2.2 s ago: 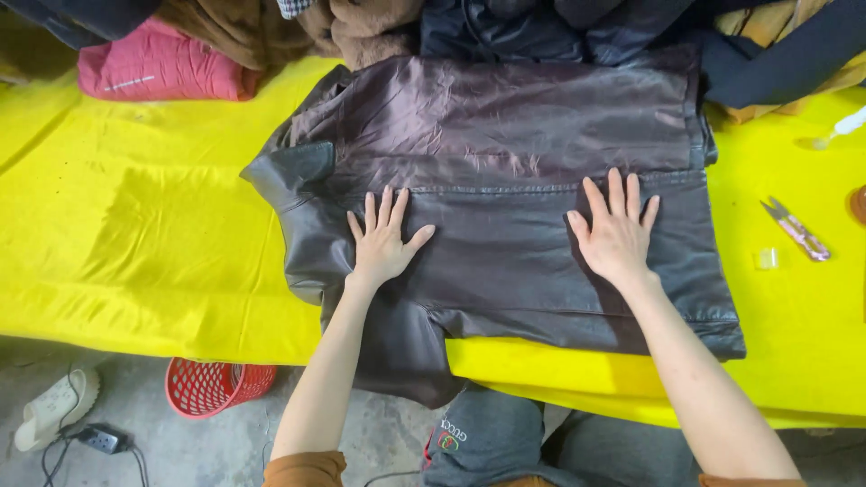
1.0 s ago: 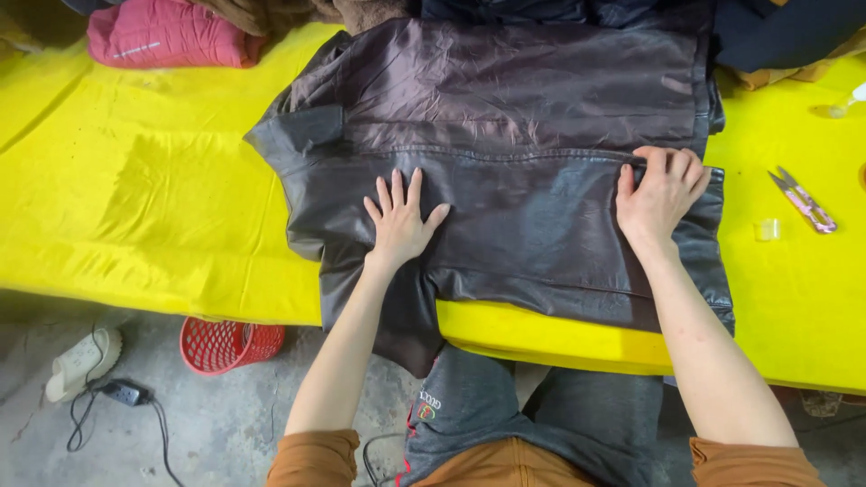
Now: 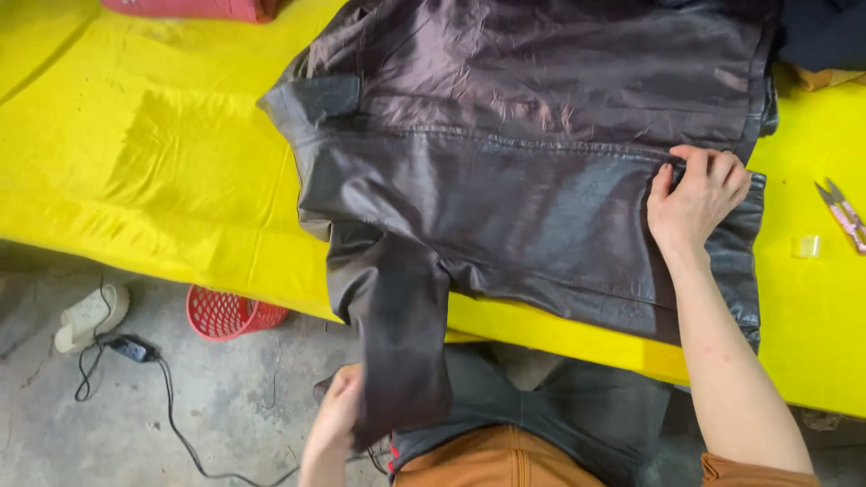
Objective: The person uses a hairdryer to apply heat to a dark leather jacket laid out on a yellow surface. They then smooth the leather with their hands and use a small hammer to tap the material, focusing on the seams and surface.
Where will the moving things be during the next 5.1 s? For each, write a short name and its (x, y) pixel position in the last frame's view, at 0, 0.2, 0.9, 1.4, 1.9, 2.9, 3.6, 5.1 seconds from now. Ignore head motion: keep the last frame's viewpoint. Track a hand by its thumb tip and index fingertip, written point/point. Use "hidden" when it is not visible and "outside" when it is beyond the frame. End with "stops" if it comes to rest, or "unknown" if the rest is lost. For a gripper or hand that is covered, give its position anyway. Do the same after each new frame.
left hand: (366, 362)/(371, 373) (363, 294)/(364, 289) (528, 271)/(522, 281) (530, 274)/(522, 280) (529, 273)/(522, 280) (529, 273)/(519, 286) (527, 273)/(518, 285) (477, 134)/(470, 105)
right hand: (670, 167)/(679, 156) (669, 167)/(678, 154) (672, 163)/(679, 154) (672, 165)/(677, 156) (668, 167)/(676, 155) (670, 166)/(676, 156) (668, 167)/(676, 154) (587, 153)/(607, 115)

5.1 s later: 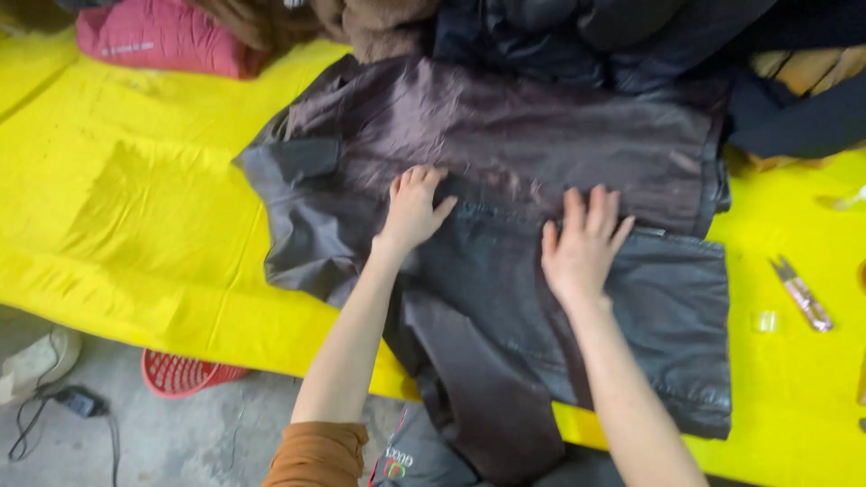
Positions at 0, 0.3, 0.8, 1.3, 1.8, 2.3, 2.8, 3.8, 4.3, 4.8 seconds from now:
left hand: (451, 202)/(444, 175) (427, 195)/(422, 182) (428, 206)/(422, 198) (425, 206)/(419, 193) (403, 212)/(393, 197) (376, 209)/(362, 187) (386, 286)/(353, 213) (483, 254)/(485, 215) (352, 86)/(337, 66) (365, 64)/(352, 82)
right hand: (557, 225)/(573, 192) (534, 231)/(544, 208) (486, 249)/(482, 226) (567, 217)/(564, 205) (572, 225)/(581, 217) (571, 225)/(585, 222) (581, 219)/(591, 219) (652, 264)/(679, 237) (687, 120)/(718, 98) (689, 109)/(708, 94)

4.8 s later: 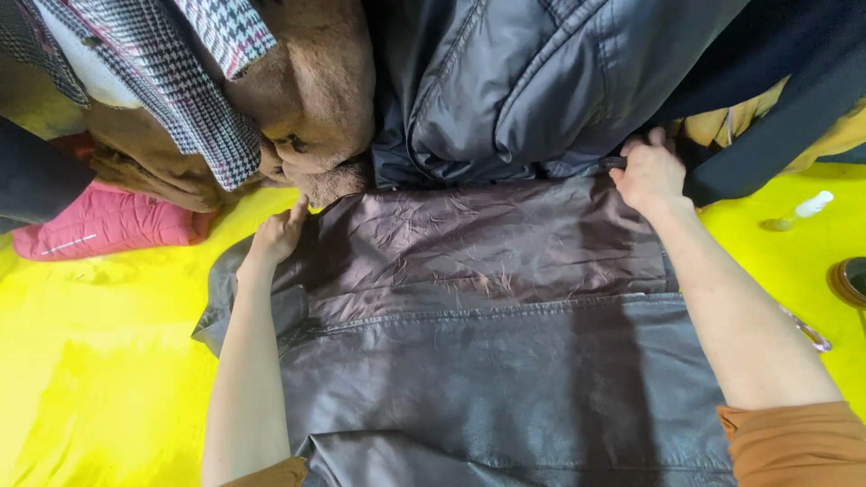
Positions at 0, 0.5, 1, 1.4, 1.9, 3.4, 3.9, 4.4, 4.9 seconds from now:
dark brown leather jacket: (474, 327) (472, 345) (483, 371) (478, 360) (480, 375) (474, 345) (474, 344) (500, 352) (504, 338)
left hand: (308, 199)/(299, 215) (288, 243)/(285, 228) (212, 318)/(204, 295) (262, 335)/(261, 320) (317, 316)/(297, 272) (383, 305)/(362, 260) (423, 241)/(421, 213) (417, 266)/(424, 231) (520, 256)/(501, 209)
right hand: (612, 168)/(624, 151) (664, 194)/(647, 175) (720, 274)/(703, 259) (689, 284)/(670, 271) (641, 349)/(625, 328) (560, 273)/(565, 233) (634, 202)/(657, 197) (648, 247)/(647, 213) (662, 159)/(668, 134)

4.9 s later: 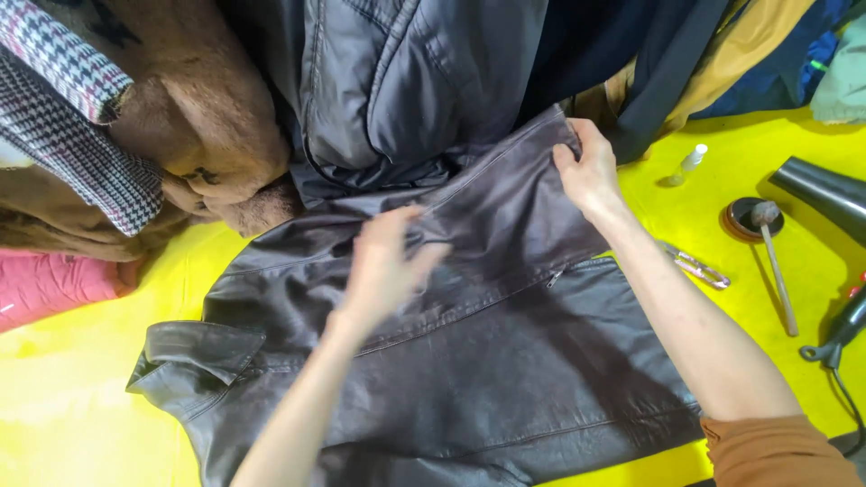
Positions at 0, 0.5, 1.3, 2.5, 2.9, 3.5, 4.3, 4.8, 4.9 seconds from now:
dark brown leather jacket: (436, 331) (449, 332) (444, 329) (411, 341) (402, 339) (405, 340) (418, 346) stops
left hand: (445, 252)/(420, 212) (429, 197)/(416, 192) (510, 198)/(469, 151) (356, 239)/(351, 224) (346, 234)/(334, 214) (403, 277)/(388, 241) (413, 310)/(381, 271) (411, 310)/(377, 269) (411, 310)/(373, 269)
right hand: (556, 144)/(558, 121) (510, 197)/(485, 143) (643, 205)/(634, 190) (430, 237)/(419, 208) (431, 235)/(425, 214) (497, 232)/(509, 199) (441, 282)/(450, 244) (463, 279)/(463, 239) (434, 306)/(430, 265)

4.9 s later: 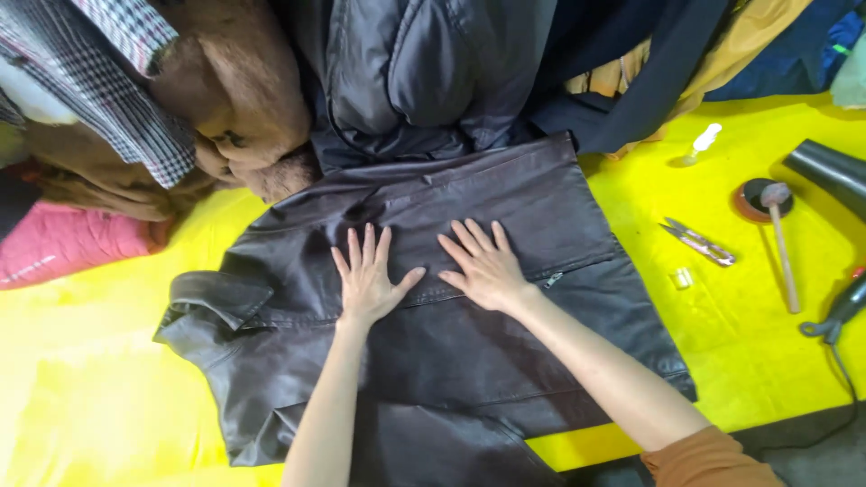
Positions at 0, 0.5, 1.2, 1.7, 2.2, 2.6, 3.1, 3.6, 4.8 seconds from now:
dark brown leather jacket: (430, 304) (435, 300) (419, 300) (425, 309) (435, 298) (424, 300) (419, 302) (427, 299) (452, 301)
left hand: (423, 269)/(388, 231) (426, 280)/(383, 229) (325, 254)/(282, 232) (283, 206)/(268, 196) (271, 213)/(259, 205) (245, 214)/(235, 203) (292, 317)/(287, 290) (224, 333)/(167, 320) (325, 235)/(311, 212)
right hand: (444, 267)/(443, 228) (398, 252)/(396, 222) (516, 195)/(539, 166) (507, 155)/(512, 149) (506, 131)/(511, 134) (535, 67)/(540, 72) (599, 203)/(616, 189) (579, 191)/(604, 206) (543, 154)/(546, 126)

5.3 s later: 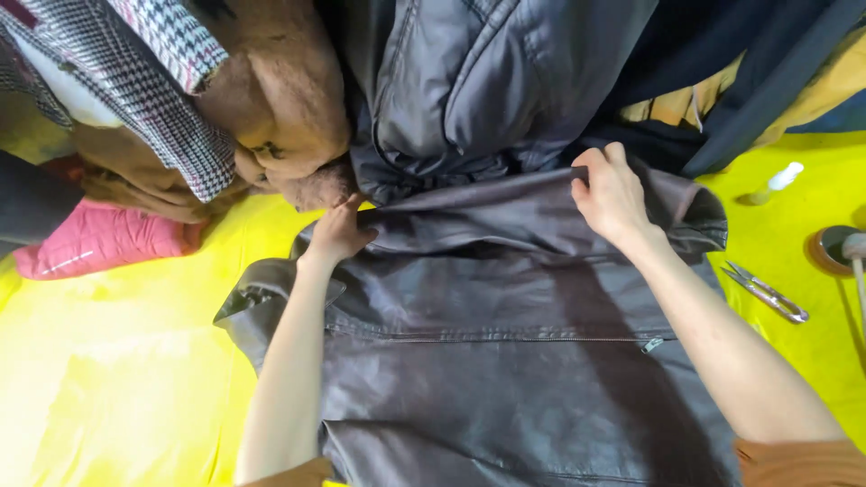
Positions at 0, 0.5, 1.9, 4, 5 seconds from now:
dark brown leather jacket: (494, 338) (502, 351) (503, 348) (469, 332) (469, 332)
folded pink puffer jacket: (106, 239) (106, 239) (106, 239) (107, 246) (72, 238)
left hand: (372, 230)/(365, 198) (363, 346)/(372, 332) (320, 210)/(321, 196) (144, 253)/(71, 265) (217, 230)/(197, 216)
right hand: (580, 185)/(582, 164) (612, 316)/(610, 305) (439, 292)/(448, 253) stops

